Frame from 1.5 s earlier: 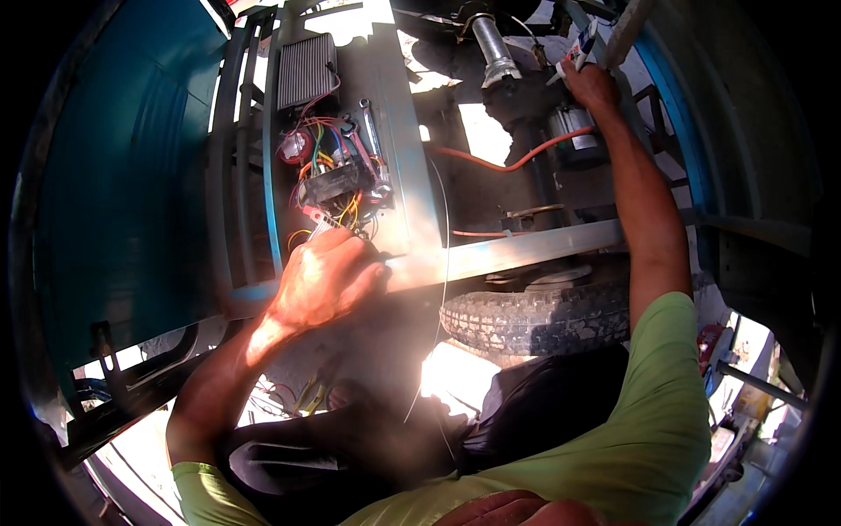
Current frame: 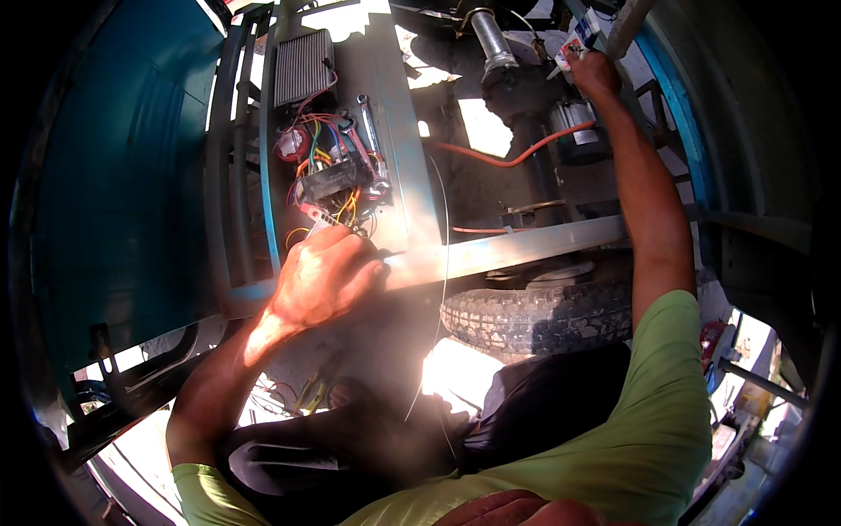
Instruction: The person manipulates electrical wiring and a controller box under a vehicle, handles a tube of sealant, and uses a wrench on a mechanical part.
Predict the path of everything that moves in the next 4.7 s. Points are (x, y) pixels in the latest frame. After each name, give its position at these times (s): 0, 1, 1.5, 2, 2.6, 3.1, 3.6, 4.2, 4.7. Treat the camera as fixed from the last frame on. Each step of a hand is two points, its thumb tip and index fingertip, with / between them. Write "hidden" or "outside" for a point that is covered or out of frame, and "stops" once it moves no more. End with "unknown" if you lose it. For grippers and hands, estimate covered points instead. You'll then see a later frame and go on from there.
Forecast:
right hand: (562, 50)/(581, 59) (570, 30)/(583, 52) (564, 44)/(575, 58) (572, 40)/(582, 57) (568, 44)/(580, 57) (568, 44)/(579, 57) (571, 47)/(582, 61) (567, 43)/(577, 53) (552, 46)/(565, 37)

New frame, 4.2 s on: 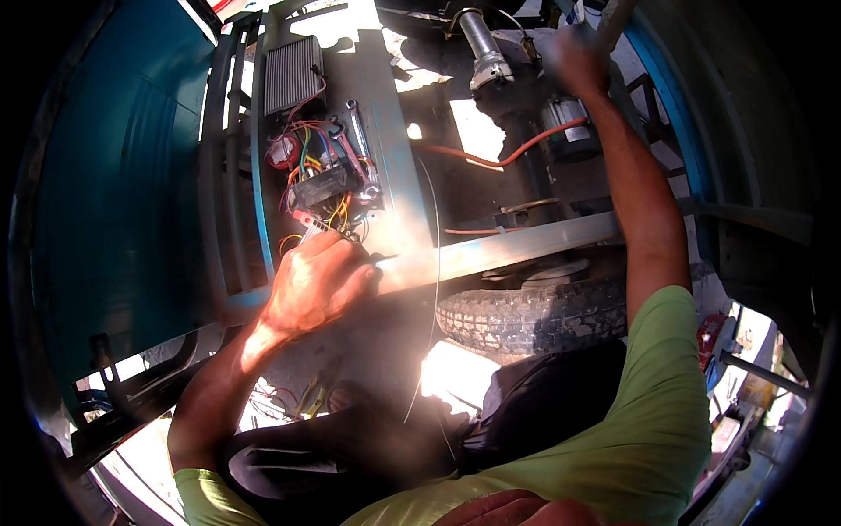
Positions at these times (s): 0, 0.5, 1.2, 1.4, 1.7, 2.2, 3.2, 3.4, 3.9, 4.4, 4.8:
white and blue tube with nozzle: (568, 37) (558, 35) (574, 26) (558, 25) (565, 58) (501, 165) (488, 158) (481, 157) (481, 171) (480, 171) (495, 155)
right hand: (556, 40)/(567, 50) (542, 43)/(554, 35) (567, 41)/(566, 22) (542, 42)/(549, 33) (548, 59)/(530, 70) (493, 192)/(462, 194) (536, 172)/(486, 164) (530, 160)/(490, 161) (527, 166)/(487, 165) (514, 159)/(489, 176) (473, 221)/(450, 160)

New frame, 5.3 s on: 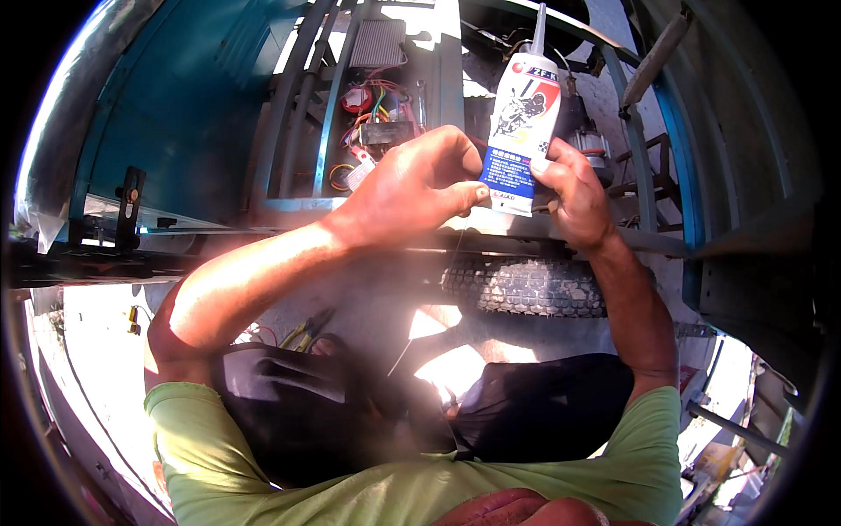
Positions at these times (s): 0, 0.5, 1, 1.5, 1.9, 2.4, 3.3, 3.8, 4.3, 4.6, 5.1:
left hand: (481, 193)/(477, 169) (486, 191)/(477, 198) (483, 192)/(477, 198) (484, 193)/(480, 195) (481, 195)/(477, 196) (477, 194)/(471, 199) stops

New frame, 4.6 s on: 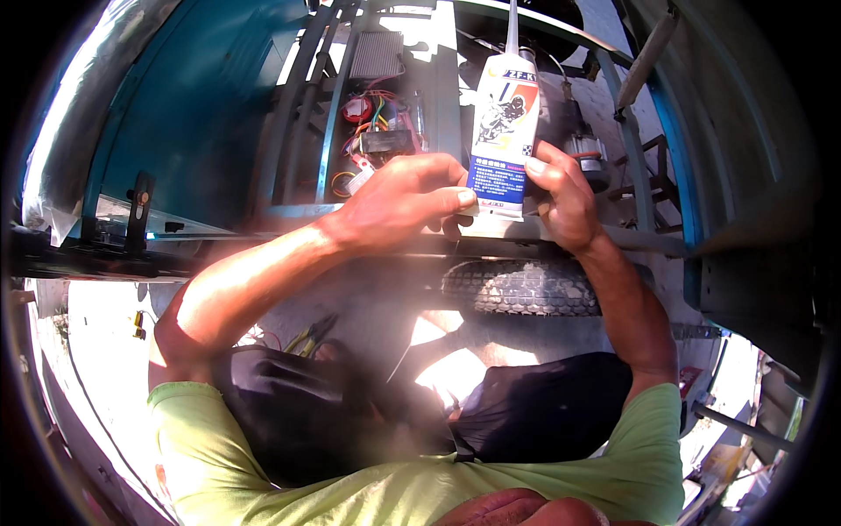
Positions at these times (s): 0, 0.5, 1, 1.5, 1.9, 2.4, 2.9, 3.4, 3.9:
white and blue tube with nozzle: (505, 133) (502, 134) (501, 132) (502, 132) (502, 133) (501, 133) (506, 128) (661, 207) (639, 344)
right hand: (530, 160)/(494, 152) (531, 157)/(496, 151) (529, 158)/(494, 151) (530, 158)/(493, 147) (529, 160)/(492, 151) (528, 160)/(492, 149) (517, 161)/(501, 146) (674, 233)/(671, 215) (627, 368)/(628, 360)

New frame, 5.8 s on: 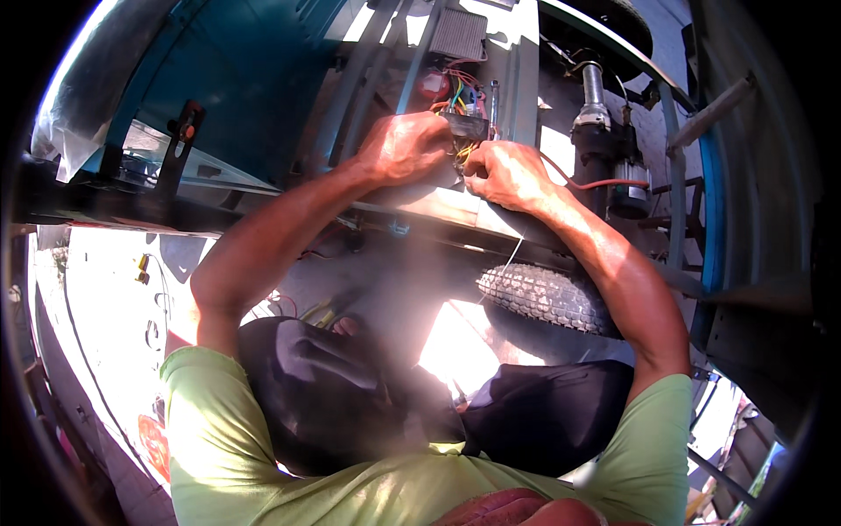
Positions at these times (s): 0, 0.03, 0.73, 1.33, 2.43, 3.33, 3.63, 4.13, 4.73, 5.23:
small dark plug: (459, 181) (459, 181) (471, 168) (622, 124) (625, 135) stops
right hand: (477, 181)/(471, 172) (475, 182)/(469, 171) (478, 172)/(475, 158) (624, 124)/(619, 121) (627, 141)/(627, 134) (626, 139)/(626, 133) (625, 137)/(627, 134) stops

